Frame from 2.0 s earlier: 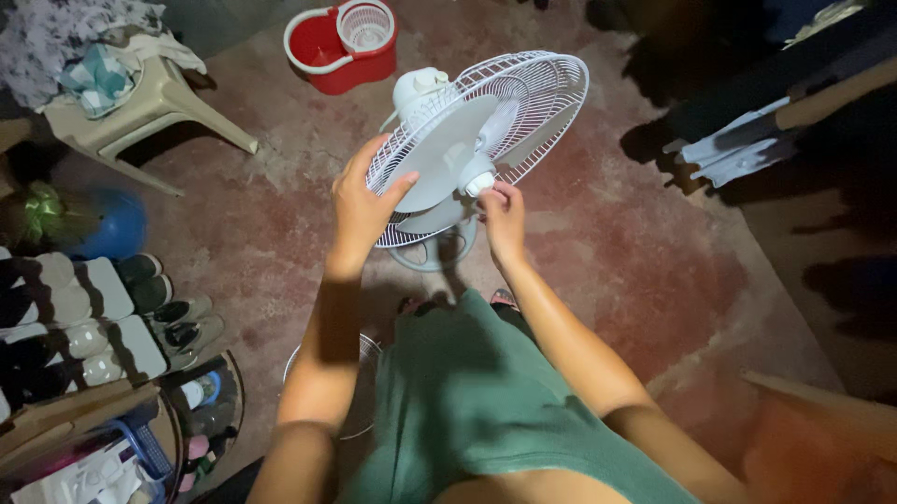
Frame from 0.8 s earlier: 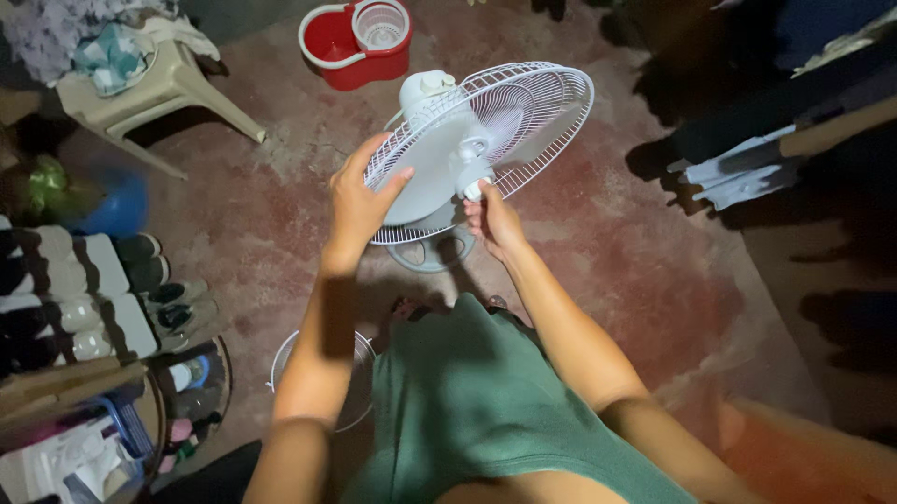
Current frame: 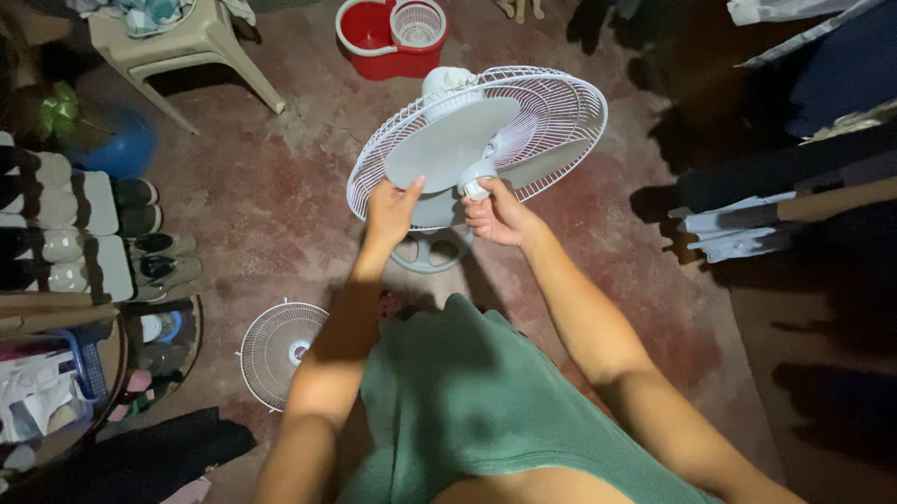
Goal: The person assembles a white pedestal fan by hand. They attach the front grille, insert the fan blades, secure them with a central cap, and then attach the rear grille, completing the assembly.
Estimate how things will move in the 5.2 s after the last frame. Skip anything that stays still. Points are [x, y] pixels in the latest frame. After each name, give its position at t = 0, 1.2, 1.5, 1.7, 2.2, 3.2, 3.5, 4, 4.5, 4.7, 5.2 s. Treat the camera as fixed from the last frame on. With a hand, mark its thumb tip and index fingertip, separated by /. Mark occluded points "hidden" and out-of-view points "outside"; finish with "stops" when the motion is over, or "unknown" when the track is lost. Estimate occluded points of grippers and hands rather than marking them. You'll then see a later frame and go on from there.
white wire front grille: [292, 356] [292, 356] [292, 356] [292, 356] [292, 356] [292, 356] [292, 356] [292, 356] [292, 356] [292, 356] [263, 358]
left hand: [421, 179]/[421, 170] [424, 186]/[430, 183] [426, 188]/[431, 181] [431, 189]/[435, 182] [427, 234]/[428, 236] [440, 287]/[439, 285] [395, 343]/[393, 339] [310, 423]/[315, 425] [273, 423]/[271, 430] [279, 410]/[278, 417] [275, 409]/[273, 421]
right hand: [482, 176]/[469, 202] [469, 187]/[481, 210] [467, 192]/[485, 213] [469, 192]/[483, 216] [544, 174]/[519, 180] [468, 256]/[457, 256] [408, 301]/[400, 306] [333, 364]/[332, 367] [308, 353]/[309, 355] [312, 353]/[323, 352] [319, 344]/[318, 339]

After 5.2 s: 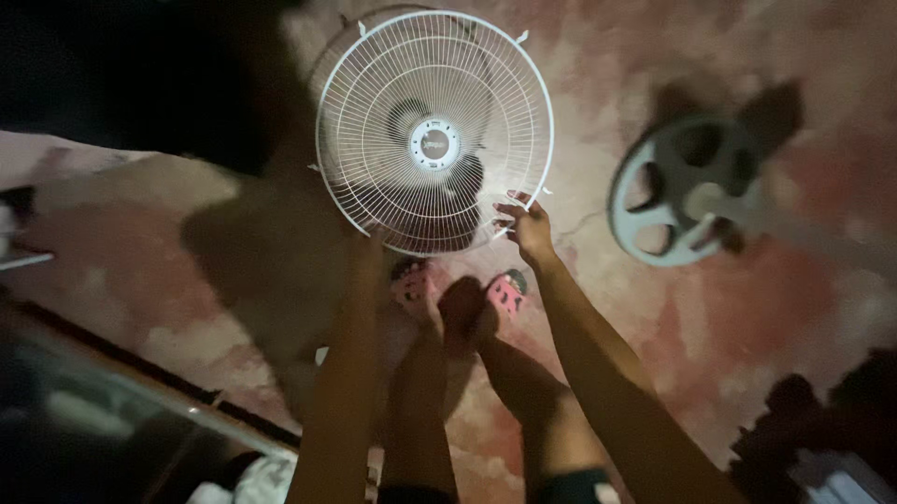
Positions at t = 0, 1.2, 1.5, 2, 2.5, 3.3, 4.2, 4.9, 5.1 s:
white wire front grille: [435, 136] outside hidden hidden hidden hidden hidden hidden hidden
right hand: [511, 207]/[511, 194] outside outside outside outside outside outside outside outside

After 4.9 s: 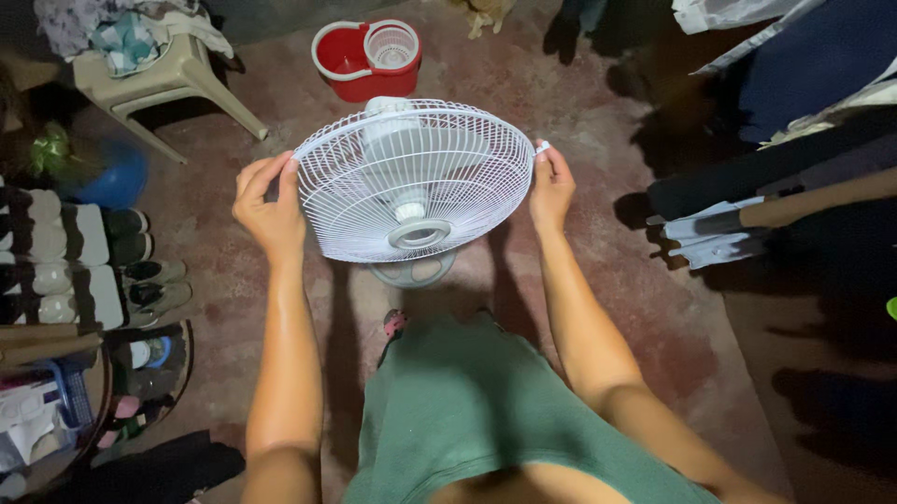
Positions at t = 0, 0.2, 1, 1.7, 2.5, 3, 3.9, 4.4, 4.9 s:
white pedestal fan: [406, 171] [418, 167] [426, 171] [423, 167] [417, 170] [414, 166] [414, 189] [427, 189] [432, 188]
white wire front grille: [415, 188] [416, 185] [406, 187] [410, 185] [410, 184] [412, 181] [425, 201] [433, 199] [442, 198]
left hand: [293, 163]/[286, 156] [306, 159]/[296, 145] [515, 127]/[514, 123] [515, 129]/[513, 123] [515, 131]/[515, 124] [525, 134]/[523, 129] [479, 171]/[476, 160] [309, 234]/[311, 223] [329, 236]/[319, 227]
right hand: [542, 155]/[542, 142] [538, 157]/[540, 141] [529, 160]/[541, 148] [529, 156]/[538, 140] [534, 153]/[531, 141] [538, 143]/[524, 145] [556, 137]/[558, 136] [331, 206]/[318, 184] [339, 198]/[341, 194]

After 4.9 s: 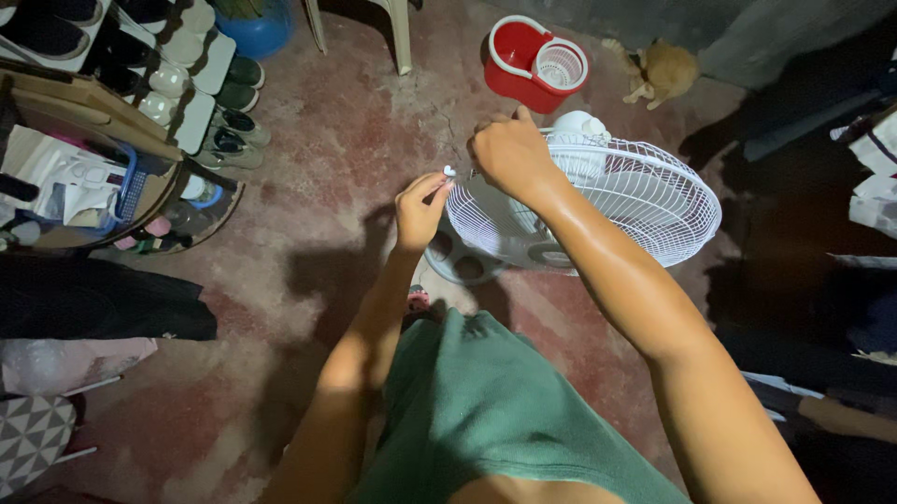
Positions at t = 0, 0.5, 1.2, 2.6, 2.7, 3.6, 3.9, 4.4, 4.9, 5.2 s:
white pedestal fan: [577, 193] [579, 194] [573, 193] [592, 192] [591, 191] [597, 196] [590, 184] [588, 179] [578, 177] [585, 167]
white wire front grille: [582, 207] [584, 208] [580, 207] [592, 210] [593, 209] [599, 212] [592, 195] [593, 188] [581, 191] [585, 179]
left hand: [448, 186]/[444, 174] [448, 182]/[438, 164] [447, 182]/[442, 161] [436, 163]/[471, 166] [448, 163]/[479, 166] [446, 168]/[476, 170] [465, 198]/[485, 201] [484, 210]/[497, 215] [487, 221]/[476, 218] [528, 255]/[518, 249]
right hand: [485, 158]/[488, 156] [485, 155]/[487, 156] [478, 156]/[482, 157] [722, 233]/[700, 209] [720, 235]/[697, 213] [722, 249]/[699, 221] [670, 245]/[636, 232] [659, 236]/[620, 226] [665, 235]/[613, 223] [672, 223]/[620, 211]

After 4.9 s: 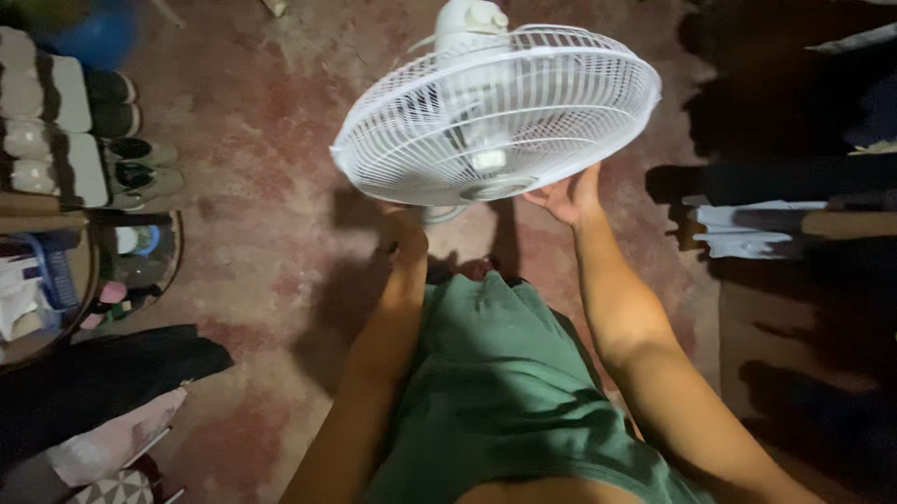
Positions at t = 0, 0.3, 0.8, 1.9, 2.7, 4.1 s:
white pedestal fan: [488, 109] [490, 98] [471, 91] [496, 120] [511, 115] [483, 125]
white wire front grille: [496, 125] [494, 113] [467, 107] [497, 135] [521, 127] [489, 141]
left hand: [406, 186]/[397, 182] [454, 220]/[445, 212] [672, 65]/[660, 51] [590, 255]/[597, 244] [426, 179]/[400, 163] [243, 220]/[246, 220]
right hand: [603, 149]/[546, 147] [605, 136]/[548, 134] [573, 142]/[553, 128] [597, 140]/[567, 121] [621, 138]/[585, 116] [782, 133]/[780, 130]

